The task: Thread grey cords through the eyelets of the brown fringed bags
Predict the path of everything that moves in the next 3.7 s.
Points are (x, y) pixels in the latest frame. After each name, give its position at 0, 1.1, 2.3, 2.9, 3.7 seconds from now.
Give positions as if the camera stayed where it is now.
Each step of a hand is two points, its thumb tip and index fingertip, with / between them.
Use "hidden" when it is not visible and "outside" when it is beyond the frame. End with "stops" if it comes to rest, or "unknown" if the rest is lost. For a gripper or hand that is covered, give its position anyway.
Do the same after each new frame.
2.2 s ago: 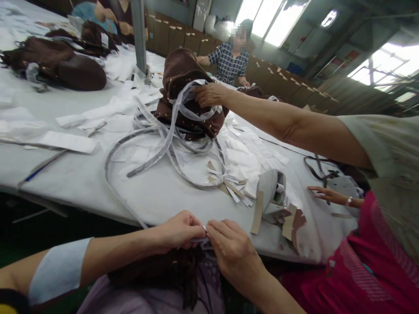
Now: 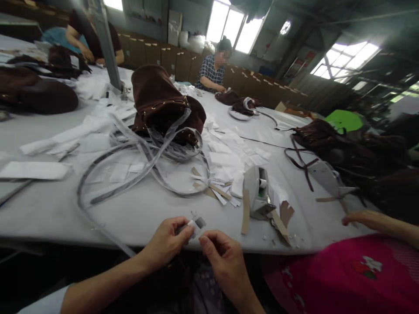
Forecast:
brown fringed bag: (160, 283) (160, 283) (160, 283) (163, 283) (171, 213)
coiled grey wrapped strap: (195, 225) (189, 219) (187, 221) (169, 221) hidden
left hand: (198, 224)/(194, 236) (185, 213)/(181, 227) (178, 216)/(176, 204) (160, 214)/(160, 227) (143, 181)/(144, 171)

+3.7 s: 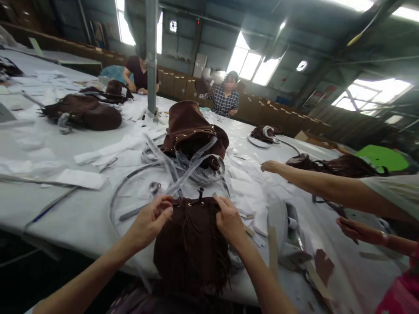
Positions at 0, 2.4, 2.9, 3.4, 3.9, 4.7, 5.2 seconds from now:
brown fringed bag: (191, 244) (204, 213) (204, 213) (203, 223) (196, 245) (197, 244) (198, 240)
small white wrapping paper: hidden (127, 145) (157, 168) (186, 253) (195, 252) (194, 249) (192, 238)
left hand: (172, 206)/(172, 195) (128, 157)/(130, 155) (155, 167)/(155, 170) (185, 271)/(196, 255) (194, 245)/(196, 244) (200, 245)/(198, 243) (194, 231)/(195, 233)

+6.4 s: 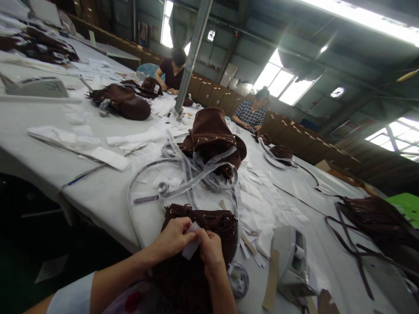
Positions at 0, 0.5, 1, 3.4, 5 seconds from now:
brown fringed bag: (195, 249) (197, 250) (190, 250) (168, 256) hidden
small white wrapping paper: (192, 241) (192, 230) (197, 235) (187, 247) hidden
left hand: (196, 234)/(193, 235) (195, 230)/(198, 231) (195, 243)/(200, 236) (195, 246)/(190, 245) unknown
right hand: (197, 227)/(196, 234) (198, 225)/(196, 234) (202, 230)/(198, 243) (295, 305)/(286, 310) unknown

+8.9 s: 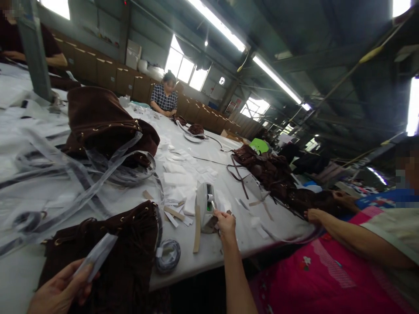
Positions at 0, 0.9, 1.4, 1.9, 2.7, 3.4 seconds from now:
brown fringed bag: (111, 265) (115, 263) (128, 253) (130, 253) (125, 252) (122, 259)
small white wrapping paper: (97, 256) (93, 254) (95, 249) (100, 247) (93, 255) (95, 246)
right hand: (216, 207)/(214, 214) (201, 231)/(200, 239) (89, 256)/(95, 267) (96, 250)/(109, 262) (101, 257)/(104, 252) (156, 269)/(156, 270)

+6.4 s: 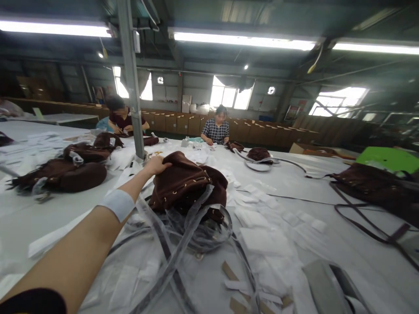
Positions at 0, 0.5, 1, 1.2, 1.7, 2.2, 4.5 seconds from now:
brown fringed bag: (180, 181) (168, 170) outside outside outside outside hidden
left hand: (172, 162)/(167, 161) (124, 176)/(120, 174) unknown

